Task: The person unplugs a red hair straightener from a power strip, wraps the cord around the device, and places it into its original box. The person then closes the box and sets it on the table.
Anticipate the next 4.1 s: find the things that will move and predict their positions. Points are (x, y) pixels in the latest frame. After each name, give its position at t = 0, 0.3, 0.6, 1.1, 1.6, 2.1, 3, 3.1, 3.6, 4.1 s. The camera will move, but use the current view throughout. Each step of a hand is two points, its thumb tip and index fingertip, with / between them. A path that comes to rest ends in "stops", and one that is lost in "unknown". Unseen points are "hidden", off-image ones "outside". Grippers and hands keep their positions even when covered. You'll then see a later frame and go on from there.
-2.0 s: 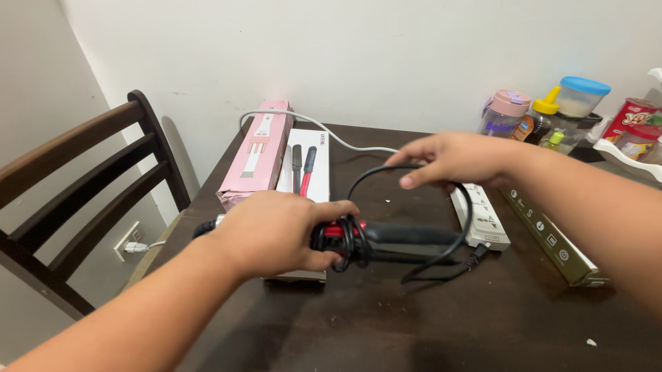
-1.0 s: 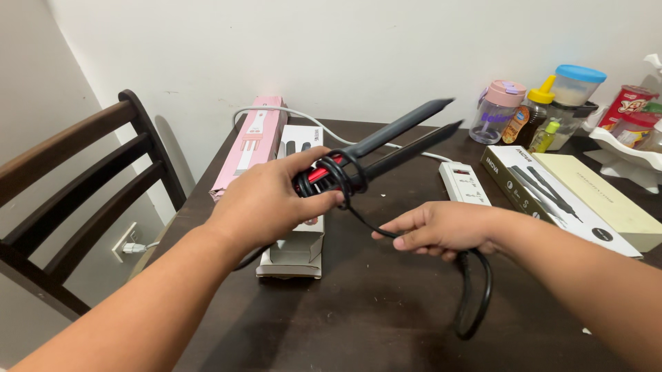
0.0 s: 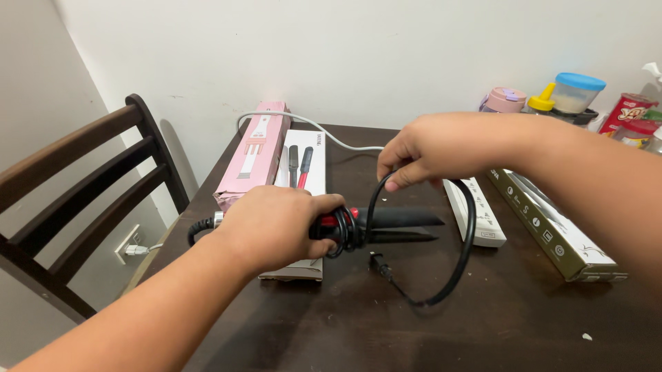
red and black hair straightener with cord: (343, 225) (349, 235) (352, 240) (333, 221) (343, 194) (312, 169) (334, 227) (336, 230) (359, 226) (359, 216)
left hand: (327, 252)/(338, 201) (335, 261)/(350, 183) (340, 263)/(375, 206) (321, 246)/(342, 188) (339, 222)/(343, 171) (314, 193)/(299, 157) (315, 250)/(331, 207) (319, 254)/(338, 205) (334, 251)/(364, 181) (339, 242)/(372, 184)
right hand: (386, 193)/(388, 187) (373, 193)/(386, 181) (376, 193)/(390, 189) (425, 170)/(426, 169) (431, 171)/(417, 168) (410, 243)/(396, 238) (376, 194)/(378, 184) (374, 197)/(379, 188) (374, 190)/(363, 196) (410, 196)/(393, 204)

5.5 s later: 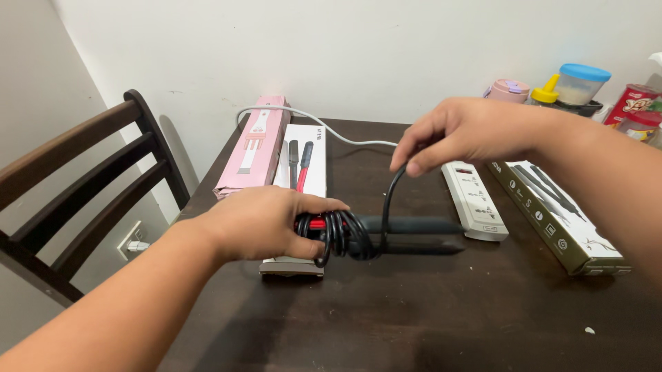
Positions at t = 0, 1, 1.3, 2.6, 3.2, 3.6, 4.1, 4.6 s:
red and black hair straightener with cord: (339, 232) (384, 198) (394, 190) (412, 212) (419, 229) (406, 227) (394, 231) (393, 183)
white box picturing a red straightener: (302, 181) (302, 181) (302, 181) (302, 181) (311, 181) (302, 184) (317, 182) (329, 175)
left hand: (321, 257)/(343, 212) (379, 223)/(380, 193) (394, 209)/(392, 189) (416, 189)/(391, 202) (304, 231)/(294, 223) (284, 241)/(284, 233) (307, 249)/(305, 232) (315, 230)/(325, 215)
right hand: (412, 173)/(402, 171) (414, 199)/(402, 198) (425, 209)/(407, 202) (412, 208)/(406, 198) (432, 227)/(417, 225) (416, 228)/(405, 229) (408, 235)/(399, 233) (406, 176)/(391, 181)

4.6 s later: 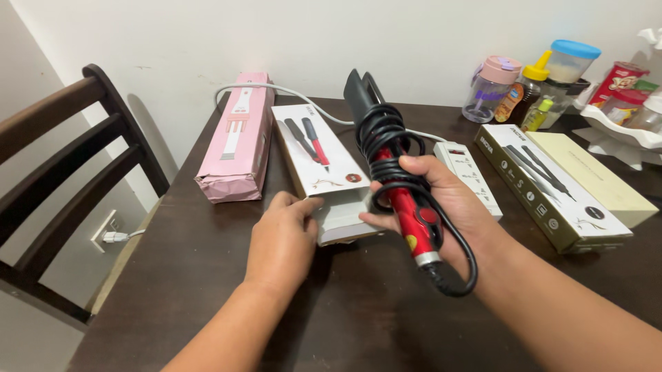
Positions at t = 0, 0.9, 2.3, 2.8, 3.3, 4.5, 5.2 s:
red and black hair straightener with cord: (391, 167) (415, 100) (432, 207) (468, 216) (441, 206) (398, 215) (409, 214)
white box picturing a red straightener: (321, 160) (325, 103) (322, 132) (334, 124) (340, 138) (330, 153) (333, 154)
left hand: (309, 219)/(319, 202) (326, 122)/(299, 93) (352, 178)/(325, 136) (366, 185)/(341, 150) (387, 209)/(371, 177) (376, 183)/(355, 185) (371, 171)/(361, 184)
right hand: (406, 161)/(389, 166) (428, 92)/(408, 108) (475, 224)/(423, 210) (508, 231)/(477, 223) (467, 202)/(449, 217) (410, 223)/(388, 204) (410, 204)/(400, 197)

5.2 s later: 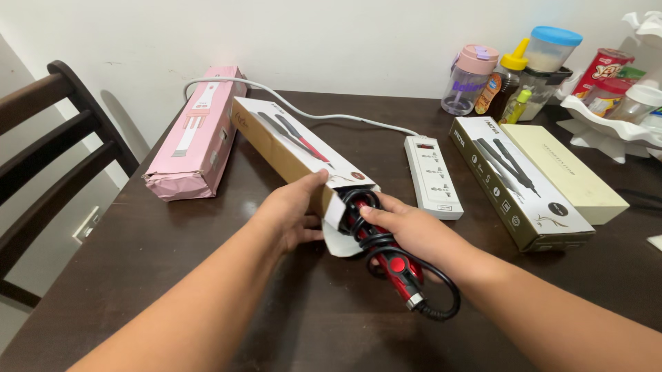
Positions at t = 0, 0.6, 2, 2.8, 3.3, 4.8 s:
red and black hair straightener with cord: (362, 217) (353, 210) (349, 235) (341, 212) (339, 207) (329, 200)
white box picturing a red straightener: (298, 153) (296, 151) (295, 164) (289, 155) stops
left hand: (325, 172)/(322, 185) (325, 180)/(331, 189) (326, 205)/(315, 205) (329, 233)/(314, 196) (329, 247)/(323, 223) (304, 214)/(305, 213)
right hand: (360, 207)/(356, 198) (347, 210)/(347, 217) (345, 207)/(341, 220) (340, 218)/(334, 212) (334, 223)/(333, 210) (340, 208)/(343, 185)

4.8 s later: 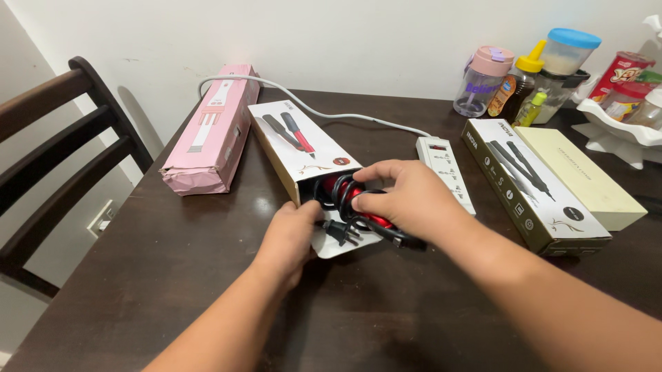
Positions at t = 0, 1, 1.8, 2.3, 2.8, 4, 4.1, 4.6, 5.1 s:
red and black hair straightener with cord: (346, 196) (344, 190) (340, 197) (340, 195) (334, 192) (334, 186) (334, 188) (332, 179) (334, 185)
left hand: (320, 209)/(320, 209) (327, 228)/(335, 207) (331, 241)/(330, 225) (322, 226)/(326, 208) (324, 231)/(328, 214) (322, 221)/(324, 206) (321, 223)/(322, 208) (327, 224)/(331, 205) (323, 227)/(325, 208)
right hand: (358, 204)/(360, 182) (351, 185)/(355, 179) (347, 210)/(359, 204) (368, 236)/(344, 181) (355, 215)/(350, 199) (356, 193)/(358, 175) (354, 199)/(354, 180) (353, 185)/(353, 177) (364, 209)/(357, 196)

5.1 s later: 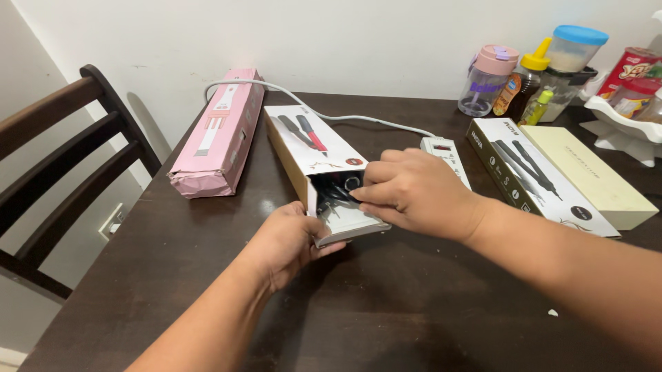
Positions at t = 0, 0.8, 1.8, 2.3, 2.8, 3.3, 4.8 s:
red and black hair straightener with cord: (337, 189) (332, 185) (335, 186) (335, 188) (343, 187) (334, 176) hidden
white box picturing a red straightener: (312, 150) (314, 149) (319, 153) (315, 150) (319, 151) (322, 149) (327, 153)
left hand: (327, 230)/(330, 212) (331, 224)/(339, 205) (332, 234)/(330, 195) (299, 192)/(296, 151) (323, 213)/(312, 159) (315, 194)/(297, 156) (319, 171)/(315, 166)
right hand: (368, 212)/(360, 200) (351, 204)/(353, 204) (353, 195)/(367, 158) (371, 200)/(356, 167) (364, 200)/(354, 167) (367, 189)/(365, 160) (364, 186)/(368, 154)

